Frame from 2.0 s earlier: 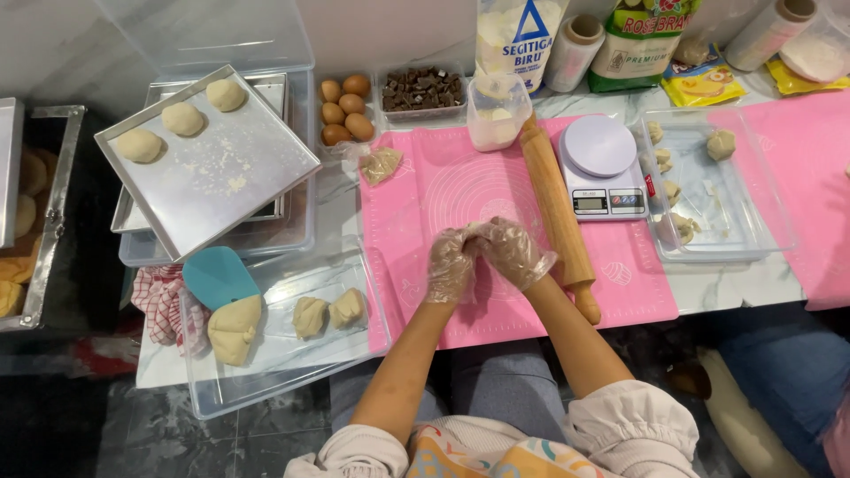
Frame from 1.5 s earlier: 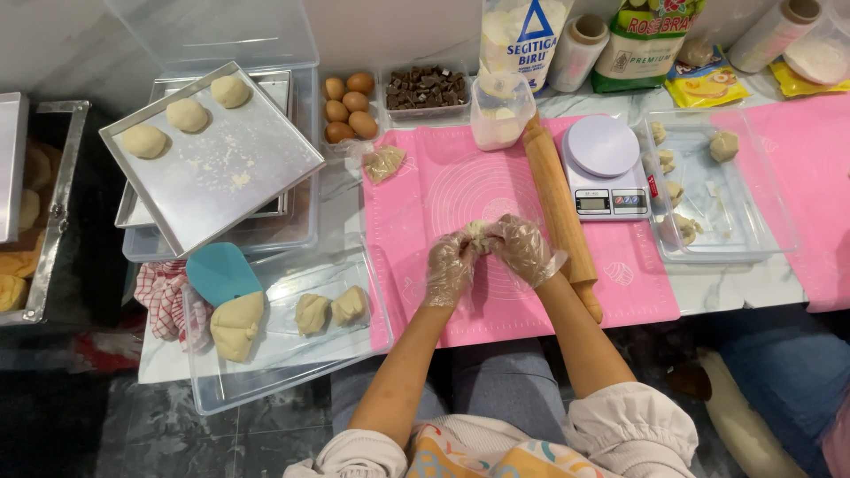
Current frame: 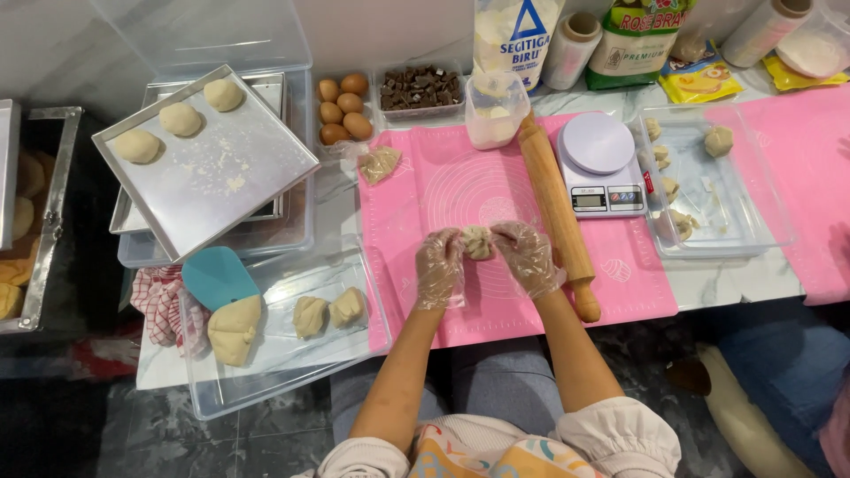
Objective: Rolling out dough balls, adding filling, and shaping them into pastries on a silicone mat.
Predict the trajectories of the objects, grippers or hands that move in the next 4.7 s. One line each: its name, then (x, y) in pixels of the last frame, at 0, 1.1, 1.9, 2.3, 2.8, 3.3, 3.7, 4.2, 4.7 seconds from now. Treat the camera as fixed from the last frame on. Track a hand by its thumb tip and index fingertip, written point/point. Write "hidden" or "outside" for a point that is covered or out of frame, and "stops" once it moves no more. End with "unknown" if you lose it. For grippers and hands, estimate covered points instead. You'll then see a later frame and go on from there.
left hand: (460, 243)/(463, 236) (480, 253)/(478, 243) (440, 247)/(440, 236) (436, 247)/(436, 235) (448, 249)/(449, 236) (479, 254)/(480, 245) (474, 246)/(473, 235) (471, 251)/(476, 243) (454, 242)/(455, 233)
right hand: (491, 238)/(491, 228) (485, 251)/(481, 237) (472, 246)/(475, 242) (467, 253)/(477, 254) (488, 238)/(480, 231) (476, 253)/(477, 247) (488, 238)/(484, 231) (494, 254)/(493, 244) (493, 247)/(495, 240)

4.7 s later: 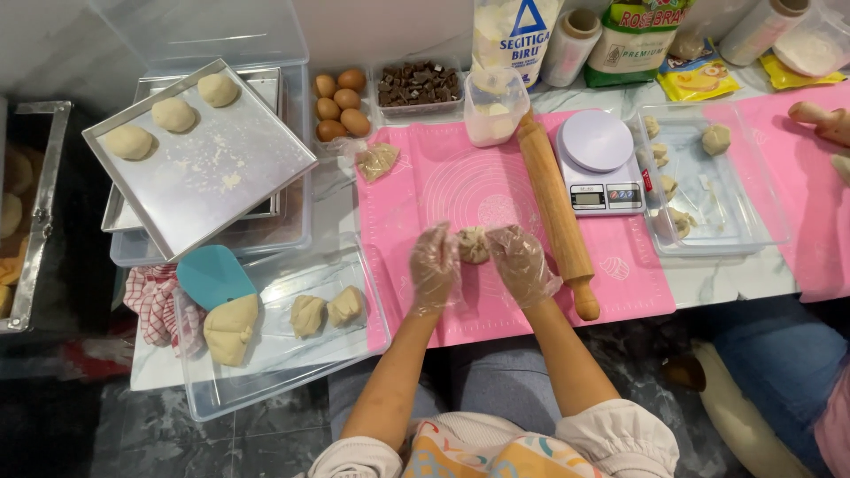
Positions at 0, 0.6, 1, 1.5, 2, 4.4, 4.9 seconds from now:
pale dough ball: (473, 246) (500, 218) (506, 217) (487, 219) (495, 248) (478, 256) (461, 281)
left hand: (454, 239)/(455, 230) (424, 236)/(420, 210) (493, 213)/(506, 201) (446, 218)/(464, 201) (432, 240)/(429, 210) (457, 244)/(467, 231) (407, 259)/(395, 229)
right hand: (493, 244)/(494, 237) (504, 196)/(503, 188) (519, 195)/(516, 179) (519, 207)/(492, 190) (488, 252)/(498, 223) (500, 250)/(492, 228) (455, 283)/(448, 262)

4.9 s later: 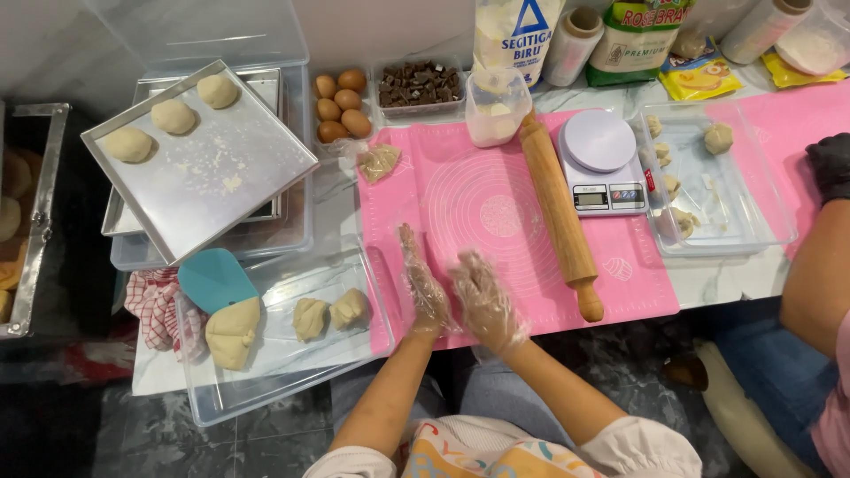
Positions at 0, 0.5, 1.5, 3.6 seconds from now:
pale dough ball: (465, 281) (472, 270) (471, 253) (466, 269)
right hand: (459, 284)/(452, 262) (487, 263)/(489, 239) (457, 248)/(461, 239) (467, 280)/(455, 264)

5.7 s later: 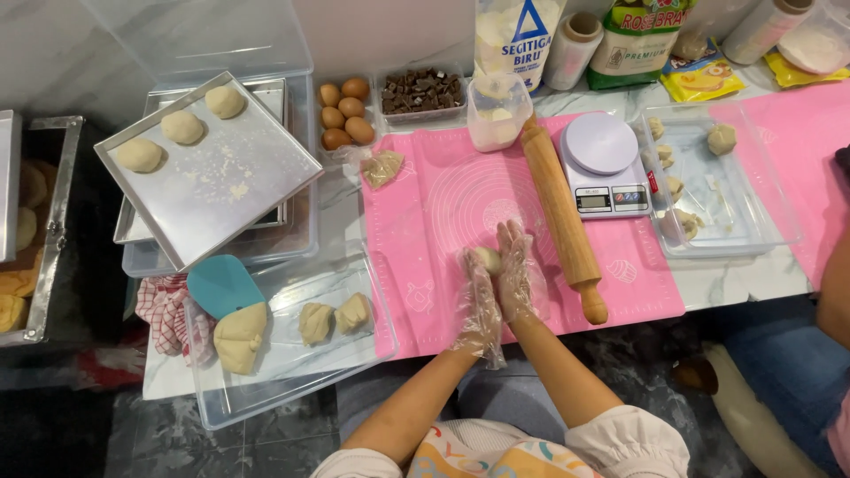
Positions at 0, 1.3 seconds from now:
left hand: (466, 267)/(490, 235) (408, 266)/(411, 239)
right hand: (479, 255)/(476, 234) (469, 280)/(453, 261)

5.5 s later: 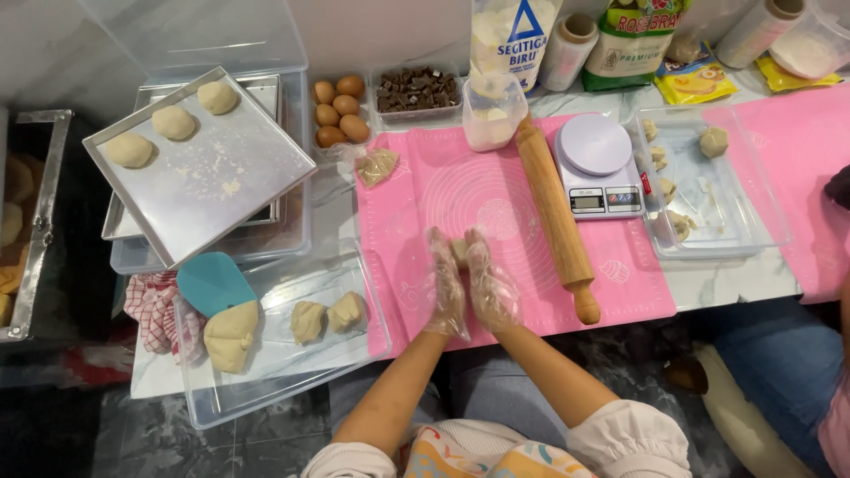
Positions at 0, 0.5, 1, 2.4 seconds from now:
left hand: (467, 251)/(467, 231) (480, 256)/(472, 236) (439, 274)/(442, 255) (387, 270)/(378, 244)
right hand: (488, 252)/(473, 232) (467, 255)/(470, 229) (487, 224)/(460, 210) (437, 300)/(425, 263)

